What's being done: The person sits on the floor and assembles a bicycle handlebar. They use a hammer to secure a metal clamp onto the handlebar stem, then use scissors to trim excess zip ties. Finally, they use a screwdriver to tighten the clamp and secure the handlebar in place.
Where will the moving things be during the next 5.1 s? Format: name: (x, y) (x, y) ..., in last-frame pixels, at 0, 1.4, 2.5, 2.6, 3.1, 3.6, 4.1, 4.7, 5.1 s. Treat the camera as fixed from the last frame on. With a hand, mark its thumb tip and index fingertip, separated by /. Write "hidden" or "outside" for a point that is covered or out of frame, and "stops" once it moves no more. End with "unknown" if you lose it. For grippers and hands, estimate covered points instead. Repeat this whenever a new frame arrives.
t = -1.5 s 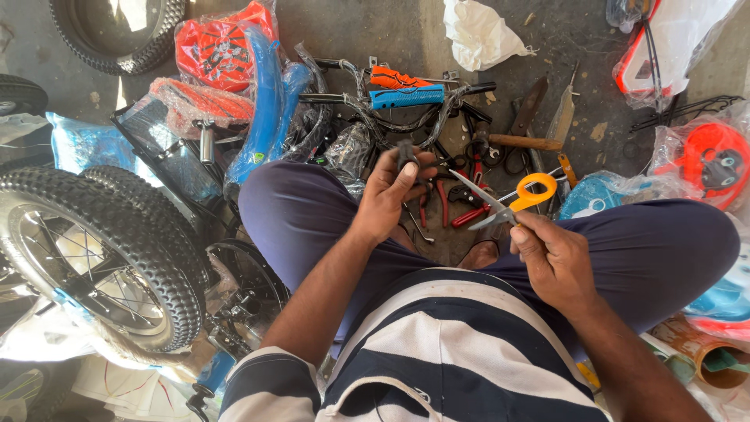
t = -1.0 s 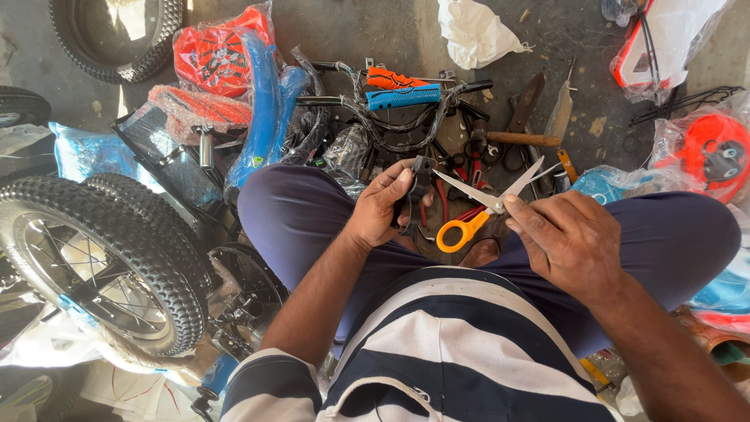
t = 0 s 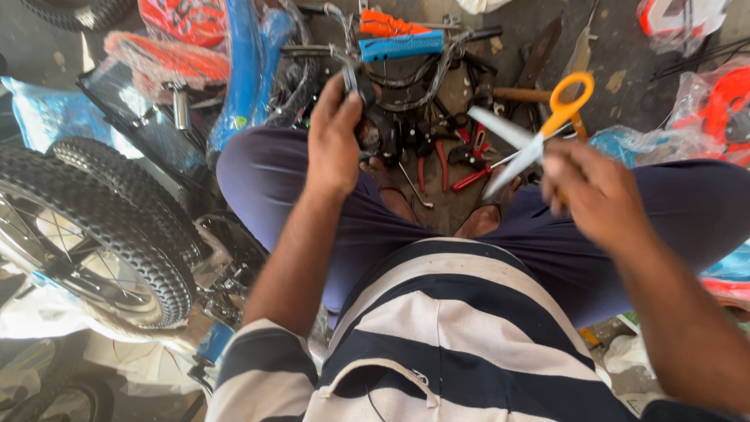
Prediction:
orange-handled scissors: (537, 145) (580, 86) stops
small black clamp: (356, 89) (415, 76) (447, 105) (449, 106) (454, 114) (458, 127) (457, 125) (472, 113) (472, 105)
left hand: (354, 96)/(363, 67) (439, 86)/(431, 53) (464, 128)/(458, 79) (463, 131)/(460, 81) (467, 138)/(464, 89) (481, 156)/(463, 108) (482, 149)/(467, 103) (472, 137)/(469, 90) (476, 126)/(471, 82)
right hand: (556, 166)/(544, 160) (492, 111)/(497, 105) (470, 113)/(475, 101) (471, 113)/(475, 102) (470, 125)/(473, 113) (471, 142)/(473, 130) (471, 137)/(476, 124) (485, 103)/(497, 116) (483, 89)/(498, 112)

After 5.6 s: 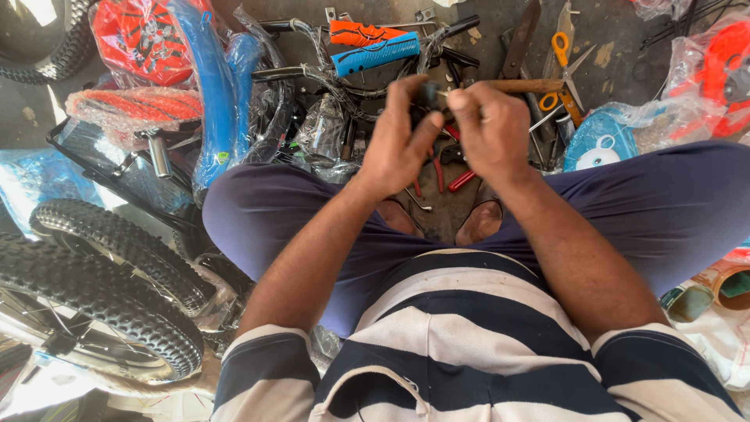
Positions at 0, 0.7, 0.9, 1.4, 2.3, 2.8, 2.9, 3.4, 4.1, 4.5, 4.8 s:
small black clamp: (429, 100) (384, 88) (383, 94) (374, 92) (402, 125) (398, 126) (394, 120) (397, 124) (378, 106) (391, 107) (380, 101)
red-handled pliers: (430, 168) (430, 168) (430, 168) (429, 171) (405, 183) (434, 177) (555, 236) (572, 278) (419, 159) (423, 149) (423, 149)
long red-handled screwdriver: (469, 177) (469, 177) (469, 177) (469, 177) (469, 177) (469, 177) (469, 177) (469, 177) (469, 177) (469, 177) (529, 126)
left hand: (439, 113)/(422, 74) (366, 73)/(389, 69) (359, 68)/(390, 70) (346, 54)/(379, 71) (388, 92)/(421, 114) (385, 94)/(420, 124) (379, 95)/(416, 122) (381, 95)/(415, 122) (406, 100)/(386, 85) (421, 100)/(396, 89) (415, 94)/(378, 72)
right hand: (452, 93)/(464, 110) (430, 155)/(436, 159) (426, 154)/(431, 155) (431, 171)/(440, 175) (459, 162)/(458, 122) (458, 163)/(481, 142) (497, 164)/(534, 184) (486, 193)/(522, 208) (415, 182)/(429, 142) (470, 129)/(488, 123) (500, 131)/(509, 139)

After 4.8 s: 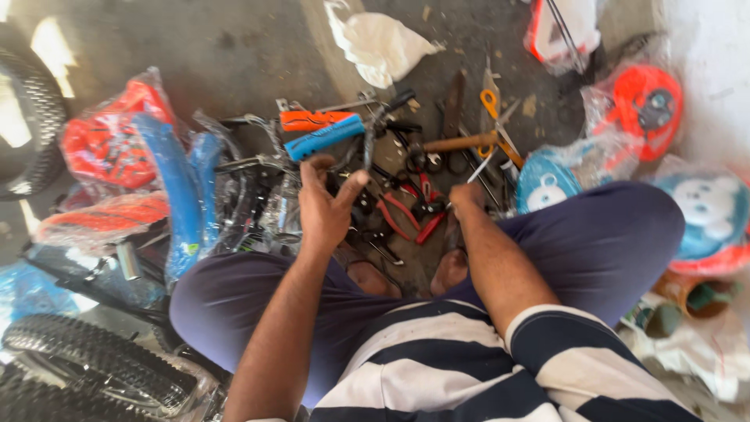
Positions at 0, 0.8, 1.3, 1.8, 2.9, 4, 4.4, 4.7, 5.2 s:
small black clamp: (334, 182) (305, 172) (310, 179) (309, 177) (318, 185) (313, 180) (314, 182) (318, 183) (321, 190)
long red-handled screwdriver: (466, 185) (421, 208) (404, 252) (407, 253) (417, 251) (414, 258) (412, 248) (416, 246) (414, 254)
left hand: (363, 172)/(330, 157) (330, 157)/(293, 159) (330, 164)/(301, 168) (333, 162)/(303, 181) (336, 168)/(305, 182) (331, 166)/(302, 182) (333, 166)/(304, 183) (336, 167)/(305, 181) (337, 170)/(308, 184)
right hand: (460, 181)/(469, 187) (457, 268)/(460, 222) (459, 305)/(462, 264) (459, 305)/(462, 270) (472, 300)/(475, 285) (465, 301)/(472, 276) (462, 293)/(465, 275) (472, 289)/(472, 279) (467, 305)/(459, 273)

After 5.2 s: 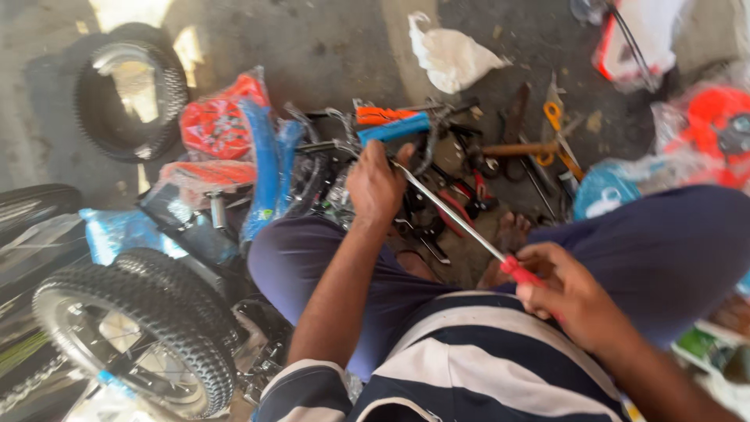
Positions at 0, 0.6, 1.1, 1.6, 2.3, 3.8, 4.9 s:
left hand: (410, 147)/(382, 157) (412, 150)/(384, 162) (418, 146)/(386, 156) (412, 143)/(382, 153) (414, 141)/(383, 152) (419, 151)/(389, 157) (423, 153)/(398, 149)
right hand: (521, 288)/(516, 259) (526, 284)/(518, 265) (522, 280)/(530, 266) (529, 283)/(542, 254) (527, 278)/(530, 261) (528, 279)/(534, 264) (524, 285)/(536, 261)

